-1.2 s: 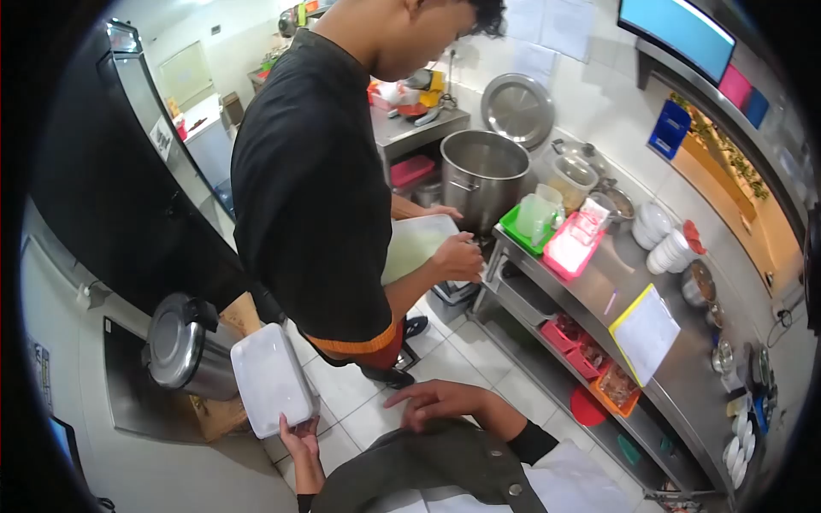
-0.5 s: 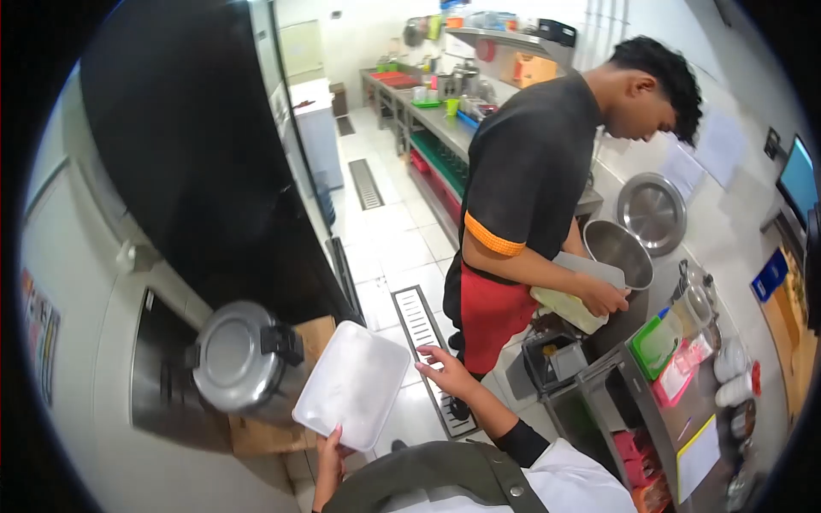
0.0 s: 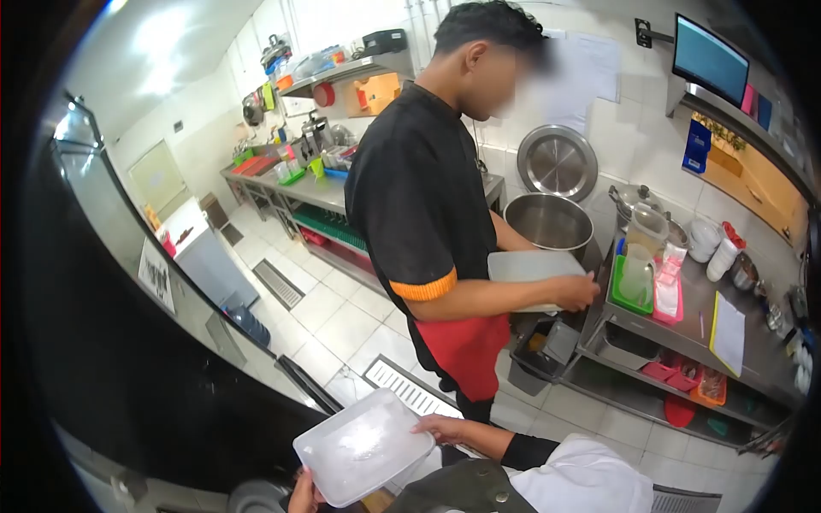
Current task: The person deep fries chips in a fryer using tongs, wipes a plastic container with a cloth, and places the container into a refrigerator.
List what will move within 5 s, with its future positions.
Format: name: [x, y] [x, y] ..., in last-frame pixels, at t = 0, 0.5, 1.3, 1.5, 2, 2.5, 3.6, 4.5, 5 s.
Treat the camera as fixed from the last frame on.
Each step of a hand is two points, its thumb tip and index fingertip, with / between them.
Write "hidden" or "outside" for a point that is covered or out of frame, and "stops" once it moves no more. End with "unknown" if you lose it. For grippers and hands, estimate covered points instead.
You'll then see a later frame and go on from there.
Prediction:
translucent white plastic container: [363, 446] [336, 345] [323, 326] [330, 324] [305, 325] [196, 309] hidden hidden hidden
black-framed glass refrigerator door: [160, 280] [166, 253] [173, 243] [190, 214] [204, 231] [219, 243] hidden hidden hidden
left hand: [298, 466]/[310, 461] [198, 322]/[176, 334] [225, 284]/[199, 285] [260, 244]/[252, 227] [264, 242]/[264, 232] [250, 354]/[251, 348] [339, 344]/[354, 342] [739, 430]/[749, 449] [693, 502]/[698, 501]
right hand: [411, 431]/[404, 434] [368, 335]/[372, 346] [348, 322]/[355, 329] [357, 324]/[361, 329] [332, 324]/[334, 328] [220, 299]/[222, 307] [238, 325]/[235, 304] [704, 497]/[708, 492] unknown

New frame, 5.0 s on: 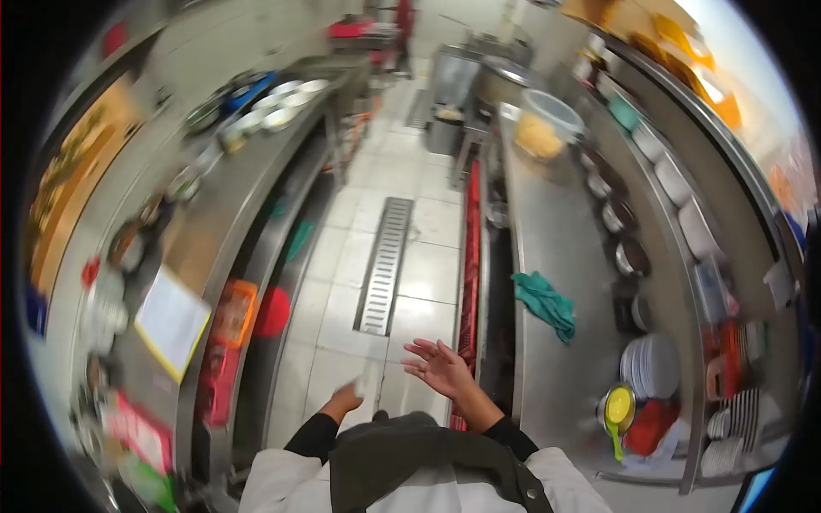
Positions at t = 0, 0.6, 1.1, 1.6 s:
left hand: [363, 399]/[362, 384] [366, 224]/[363, 231] [354, 175]/[351, 180] [413, 85]/[413, 87]
right hand: [443, 342]/[418, 344] [479, 172]/[474, 171] [442, 97]/[439, 101] [469, 64]/[470, 63]

